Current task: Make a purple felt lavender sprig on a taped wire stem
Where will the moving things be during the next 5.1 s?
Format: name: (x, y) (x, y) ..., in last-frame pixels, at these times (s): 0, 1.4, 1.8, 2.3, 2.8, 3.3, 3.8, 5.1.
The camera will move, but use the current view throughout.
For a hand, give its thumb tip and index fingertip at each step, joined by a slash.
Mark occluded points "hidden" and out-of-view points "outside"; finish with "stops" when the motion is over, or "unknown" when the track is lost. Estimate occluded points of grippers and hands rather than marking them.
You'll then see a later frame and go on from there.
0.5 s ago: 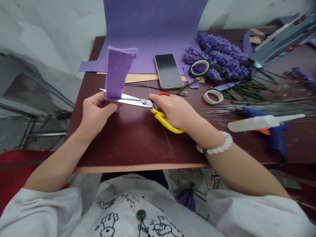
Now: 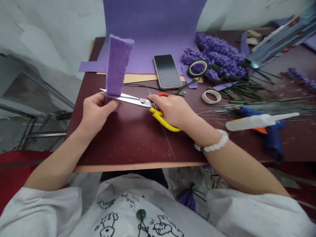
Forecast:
purple felt strip: (117, 71) (116, 71) (115, 70) (101, 66) (105, 64) (103, 63) (116, 71) (117, 68)
left hand: (119, 101)/(117, 102) (118, 99)/(117, 99) (118, 97)/(116, 99) (114, 95)/(111, 96) (115, 95)/(113, 97) (114, 99)/(114, 99) (120, 103)/(119, 103) (120, 103)/(119, 103)

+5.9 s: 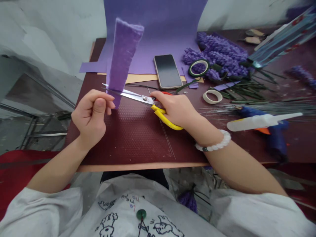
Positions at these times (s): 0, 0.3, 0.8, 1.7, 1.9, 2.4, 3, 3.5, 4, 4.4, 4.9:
purple felt strip: (121, 64) (121, 66) (121, 64) (125, 59) (122, 60) (117, 58) (120, 61) (119, 60) (111, 62) (114, 61) (115, 79)
scissors with yellow and red handles: (148, 99) (147, 100) (148, 100) (150, 99) (148, 102) stops
left hand: (105, 99)/(113, 101) (100, 98)/(109, 111) (121, 106)/(122, 105) (105, 96)/(99, 82) (118, 99)/(118, 102) (116, 99)/(118, 104) (119, 103)/(119, 108) (119, 101)/(117, 108) (117, 99)/(117, 99) (119, 101)/(119, 99) (119, 99)/(117, 101)
right hand: (155, 108)/(151, 97) (154, 109)/(151, 97) (155, 108)/(151, 97) (157, 107)/(153, 96) (154, 111)/(151, 99) (150, 113)/(145, 100) (151, 114)/(148, 102) (151, 113)/(150, 102) (151, 112)/(147, 99) (152, 113)/(149, 101) (153, 113)/(151, 102)

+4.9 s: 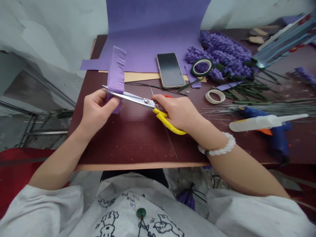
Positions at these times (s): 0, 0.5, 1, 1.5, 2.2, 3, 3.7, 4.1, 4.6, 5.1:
purple felt strip: (117, 76) (114, 58) (107, 55) (119, 65) (118, 69) (118, 77) (117, 64) (119, 70) (117, 77) (104, 69)
left hand: (121, 97)/(119, 99) (117, 93)/(118, 97) (115, 92)/(114, 94) (124, 96)/(121, 97) (124, 98)/(122, 100) (122, 98)/(121, 99) (120, 95)/(117, 96) (123, 97)/(121, 98) (121, 97)/(120, 97) (113, 92)/(112, 94)

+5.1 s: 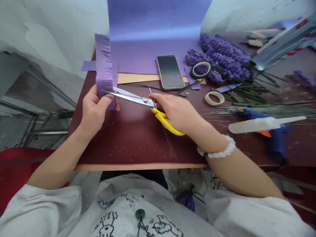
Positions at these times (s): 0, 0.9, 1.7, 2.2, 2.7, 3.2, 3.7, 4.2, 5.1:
purple felt strip: (105, 70) (112, 85) (114, 85) (108, 78) (115, 80) (115, 83) (112, 82) (115, 84) (115, 87)
left hand: (113, 94)/(112, 96) (121, 100)/(120, 102) (120, 100)/(120, 103) (114, 92)/(113, 95) (119, 98)/(118, 100) (120, 100)/(120, 102) (114, 97)/(115, 97) (119, 99)/(121, 98) (120, 97)/(119, 99)

